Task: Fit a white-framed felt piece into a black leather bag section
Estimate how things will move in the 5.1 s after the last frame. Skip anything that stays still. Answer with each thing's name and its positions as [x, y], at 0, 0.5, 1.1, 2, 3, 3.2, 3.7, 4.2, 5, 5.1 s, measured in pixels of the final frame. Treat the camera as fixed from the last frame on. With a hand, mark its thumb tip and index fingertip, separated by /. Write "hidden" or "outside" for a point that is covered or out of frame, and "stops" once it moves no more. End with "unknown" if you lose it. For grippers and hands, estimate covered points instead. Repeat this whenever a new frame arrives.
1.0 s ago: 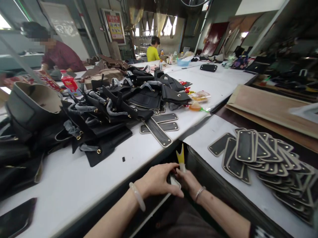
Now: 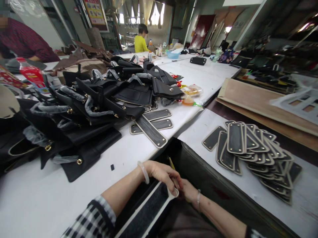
black leather bag section with white-framed felt insert: [148, 212] [151, 208] [152, 207] [152, 205] [149, 208] [144, 213] [141, 229] [150, 218] [149, 222] [150, 222]
yellow curved-blade scraper tool: [178, 179] [191, 203] [185, 203] [180, 203] [174, 200] [169, 199] [173, 223] [179, 207] [186, 185] [181, 185]
left hand: [175, 202]/[182, 191] [175, 199]/[184, 185] [175, 196]/[183, 175] [172, 192]/[182, 170] [169, 188]/[179, 160] [169, 183]/[173, 160] [174, 175]/[171, 168] [164, 175]/[169, 174] [163, 180]/[166, 182] [162, 180]/[162, 174]

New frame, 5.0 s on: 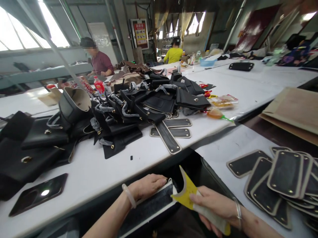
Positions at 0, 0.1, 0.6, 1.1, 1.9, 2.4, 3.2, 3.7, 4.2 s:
black leather bag section with white-framed felt insert: [149, 210] [150, 210] [152, 205] [155, 204] [149, 216] [148, 210] [139, 220] [130, 221] [125, 225]
yellow curved-blade scraper tool: [191, 196] [186, 195] [178, 182] [180, 185] [182, 202] [181, 188] [133, 197] [115, 209] [117, 207]
left hand: [168, 181]/[171, 186] [167, 181]/[170, 178] [166, 179]/[165, 163] [167, 180]/[173, 176] [167, 177]/[171, 181] [167, 182]/[161, 192] [99, 227]/[114, 215] [97, 234]/[87, 219] [99, 230]/[103, 211]
right hand: [188, 192]/[194, 210] [184, 194]/[189, 200] [171, 168]/[181, 173] [171, 170]/[180, 174] [174, 183]/[184, 190] [180, 175]/[185, 182] [122, 187]/[136, 185] [97, 212]/[113, 196] [97, 215]/[113, 198]

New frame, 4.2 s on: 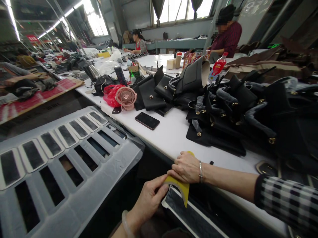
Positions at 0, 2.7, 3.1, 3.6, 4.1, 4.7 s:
black leather bag section with white-framed felt insert: [189, 217] hidden [214, 233] [219, 232] outside outside
yellow curved-blade scraper tool: [181, 186] [165, 215] [168, 220] [172, 218] [175, 219] outside
right hand: [168, 172]/[178, 173] [161, 201]/[149, 204] [163, 202]/[148, 205] [165, 200]/[149, 211] [165, 201]/[150, 218] [217, 229]/[196, 216]

